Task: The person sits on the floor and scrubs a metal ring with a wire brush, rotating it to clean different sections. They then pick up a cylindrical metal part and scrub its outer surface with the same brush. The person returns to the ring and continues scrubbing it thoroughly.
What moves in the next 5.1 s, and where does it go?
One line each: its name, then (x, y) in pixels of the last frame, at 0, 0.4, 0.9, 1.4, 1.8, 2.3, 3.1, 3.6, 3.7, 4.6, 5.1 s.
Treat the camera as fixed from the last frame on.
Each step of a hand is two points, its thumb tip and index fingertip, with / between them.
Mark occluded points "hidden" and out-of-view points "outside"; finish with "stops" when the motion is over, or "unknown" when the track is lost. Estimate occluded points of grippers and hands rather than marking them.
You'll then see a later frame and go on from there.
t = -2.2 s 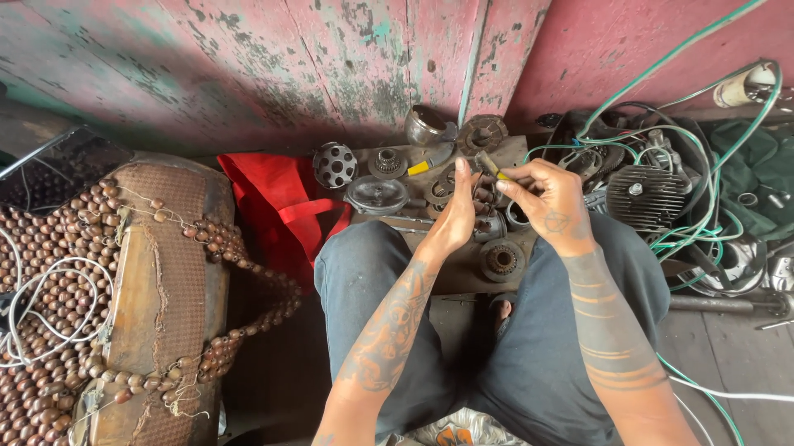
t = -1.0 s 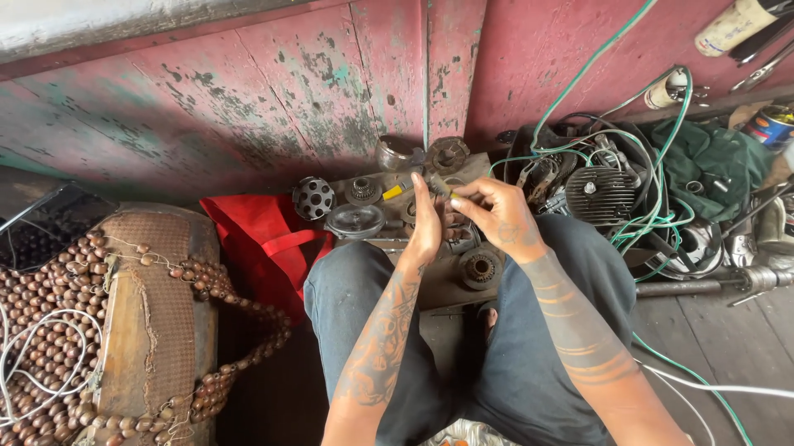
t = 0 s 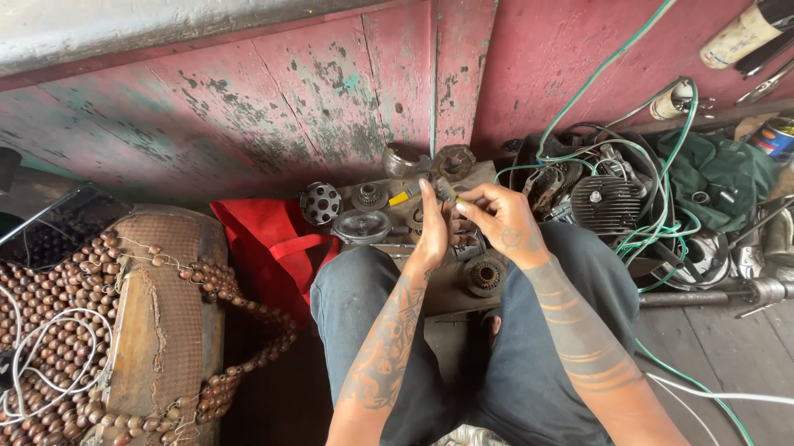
thin metal piston ring: (445, 218) (446, 217) (449, 218) (439, 214) (459, 214) (465, 203) (474, 230) (472, 232) stops
yellow-handled wire brush: (468, 204) (468, 206) (481, 195) (459, 199) (475, 200) (509, 181) (515, 191) (509, 190) (500, 198) (505, 200) (513, 194)
left hand: (422, 182)/(472, 196) (424, 183)/(471, 197) (427, 184)/(481, 200) (420, 180)/(467, 194) (437, 182)/(486, 195) (432, 179)/(477, 175) (453, 194)/(494, 200) (455, 198)/(492, 206) stops
right hand: (459, 201)/(459, 192) (457, 207)/(457, 197) (472, 195)/(472, 185) (455, 199)/(456, 189) (467, 197)/(468, 188) (505, 181)/(507, 173) (485, 193)/(487, 187) (473, 199)/(475, 193) (467, 203)/(469, 198) (467, 206)/(471, 204) (473, 202)/(475, 200)

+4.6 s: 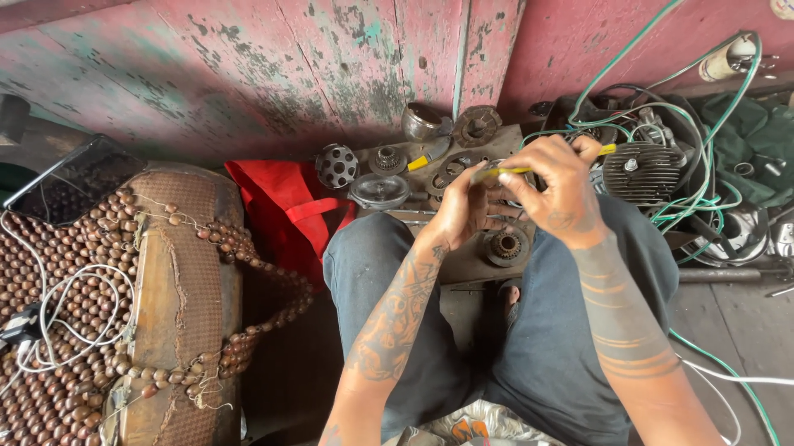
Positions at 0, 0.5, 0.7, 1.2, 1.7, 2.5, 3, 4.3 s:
thin metal piston ring: (493, 202) (494, 201) (492, 199) (488, 196) (481, 189) (478, 190) (451, 178) (440, 158)
yellow-handled wire brush: (541, 165) (551, 158) (549, 161) (539, 166) (545, 160) (540, 151) (513, 146) (537, 161)
left hand: (483, 162)/(522, 178) (481, 161)/(523, 176) (481, 159)/(522, 176) (480, 160)/(518, 175) (471, 161)/(510, 169) (460, 153)/(499, 163) (408, 146)/(461, 155) (394, 141)/(441, 114)
right hand: (499, 170)/(503, 169) (506, 166)/(507, 163) (503, 167)/(506, 165) (502, 167)/(505, 167) (504, 164)/(505, 160) (505, 153)/(506, 148) (483, 149)/(484, 143) (510, 167)/(506, 157)

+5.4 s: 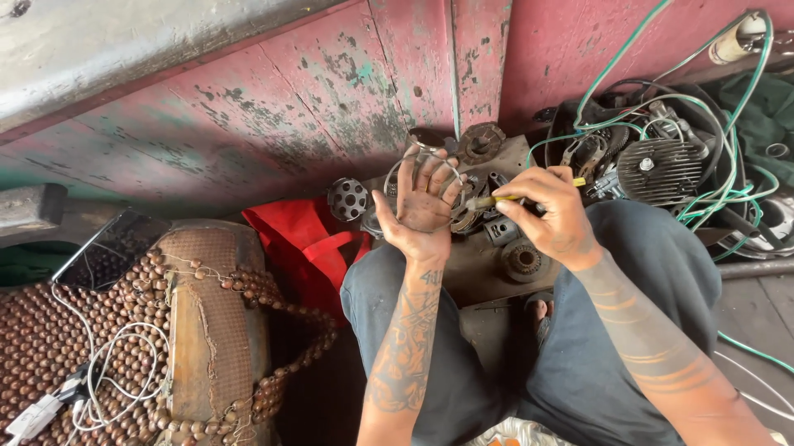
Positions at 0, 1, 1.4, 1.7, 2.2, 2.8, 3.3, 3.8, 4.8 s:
thin metal piston ring: (424, 186) (437, 201) (428, 198) (431, 198) (436, 198) (446, 199) (434, 199) (443, 200) (484, 206)
yellow-handled wire brush: (522, 195) (512, 204) (518, 199) (523, 195) (524, 199) (523, 201) (497, 224) (501, 218) (504, 215)
left hand: (372, 193)/(414, 146) (388, 200)/(429, 154) (379, 198)/(422, 152) (380, 196)/(426, 152) (386, 191)/(434, 154) (396, 184)/(446, 155) (381, 195)/(425, 158) (390, 198)/(432, 156) (444, 188)/(493, 159)
right hand: (497, 205)/(492, 198) (481, 211)/(476, 208) (485, 211)/(480, 205) (491, 205)/(486, 199) (490, 211)/(484, 204) (492, 214)/(487, 208) (471, 236)/(467, 231) (474, 227)/(470, 221) (473, 210)/(470, 203)

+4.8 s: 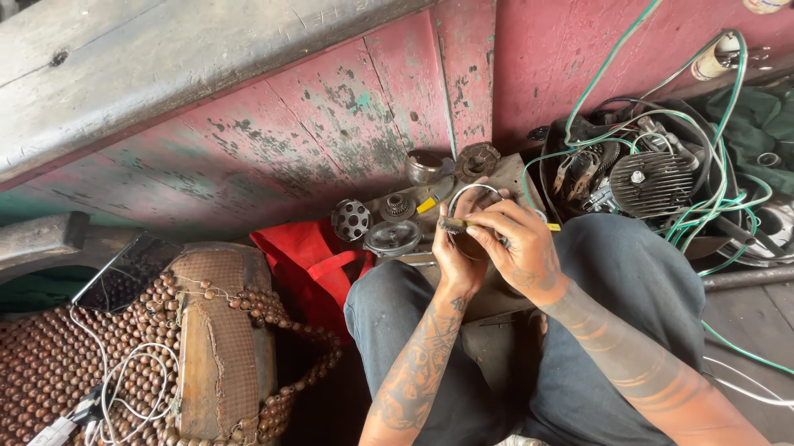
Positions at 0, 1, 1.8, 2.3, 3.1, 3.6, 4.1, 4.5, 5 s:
thin metal piston ring: (479, 219) (500, 227) (492, 225) (500, 230) (479, 218) (486, 216) (489, 211) (480, 214) (469, 223)
yellow-handled wire brush: (496, 227) (526, 197) (507, 210) (525, 201) (493, 202) (512, 195) (500, 195) (491, 189) (468, 208)
left hand: (440, 204)/(485, 175) (463, 200)/(511, 190) (463, 202)/(506, 193) (464, 200)/(509, 203) (447, 189)/(488, 190) (462, 189)/(491, 195) (462, 190)/(490, 182) (445, 194)/(482, 188) (447, 196)/(481, 194)
right hand: (467, 223)/(464, 217) (501, 193)/(498, 187) (489, 208)/(487, 201) (506, 196)/(505, 189) (476, 199)/(478, 192) (487, 191)/(489, 185) (482, 196)/(481, 193) (475, 196)/(476, 190) (458, 208)/(456, 199)

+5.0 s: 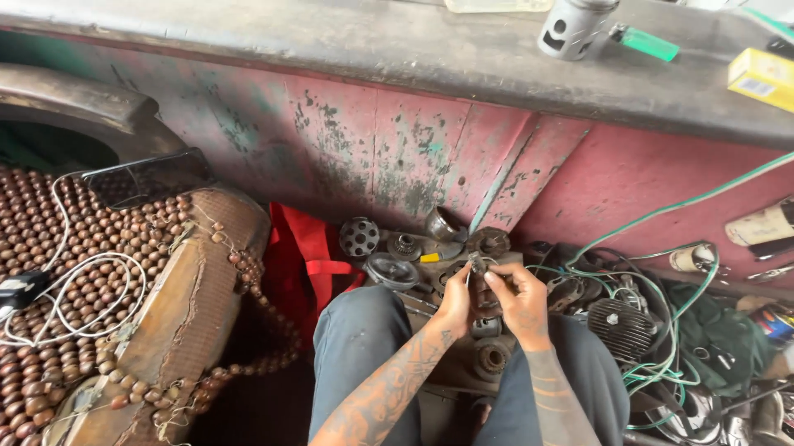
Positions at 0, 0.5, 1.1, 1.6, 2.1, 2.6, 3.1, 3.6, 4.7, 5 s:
thin metal piston ring: (479, 291) (483, 298) (503, 299) (503, 299) (503, 290) (481, 296) (486, 286) (496, 278) (505, 288) (493, 307)
yellow-handled wire brush: (496, 278) (503, 282) (514, 277) (517, 276) (545, 303) (548, 345) (655, 343) (617, 312) (620, 328) (619, 341)
left hand: (470, 259)/(499, 271) (479, 264)/(504, 282) (496, 271)/(516, 284) (493, 266)/(517, 282) (479, 254)/(516, 258) (456, 267)/(500, 258) (457, 260)/(501, 244) (465, 250)/(510, 235) (467, 263)/(514, 243) (448, 279)/(506, 253)
right hand: (488, 273)/(489, 266) (490, 277)/(493, 272) (508, 275)/(510, 269) (508, 275)/(510, 270) (532, 302)/(533, 295) (529, 343)/(525, 331) (607, 344)/(602, 321) (569, 313)/(569, 299) (580, 316)/(582, 307) (581, 332)/(582, 324)

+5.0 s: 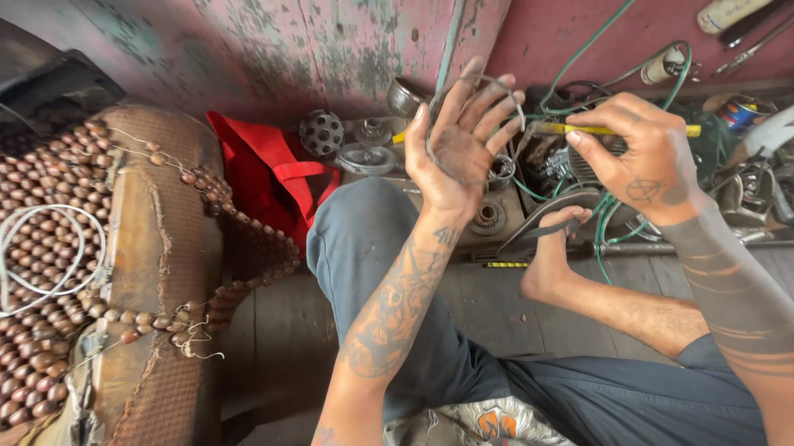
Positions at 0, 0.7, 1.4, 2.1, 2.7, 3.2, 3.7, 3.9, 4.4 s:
thin metal piston ring: (476, 128) (449, 212) (450, 143) (465, 36) (443, 40) (473, 31) (503, 34) (504, 38) (516, 73)
yellow-handled wire brush: (608, 129) (612, 197) (608, 153) (542, 61) (509, 75) (538, 56) (586, 20) (582, 30) (586, 31)
left hand: (423, 108)/(480, 64) (398, 188)/(449, 153) (417, 75)/(465, 54) (438, 27)/outside (433, 46)/outside (460, 30)/outside (462, 10)/(544, 40) (466, 12)/(551, 46) (477, 44)/(550, 77)
right hand: (569, 133)/(569, 126) (559, 239)/(556, 229) (555, 195)/(553, 184) (551, 47)/(522, 56) (488, 69)/(483, 67) (515, 45)/(511, 48) (555, 20)/(556, 30) (554, 25)/(549, 33) (548, 41)/(578, 51)

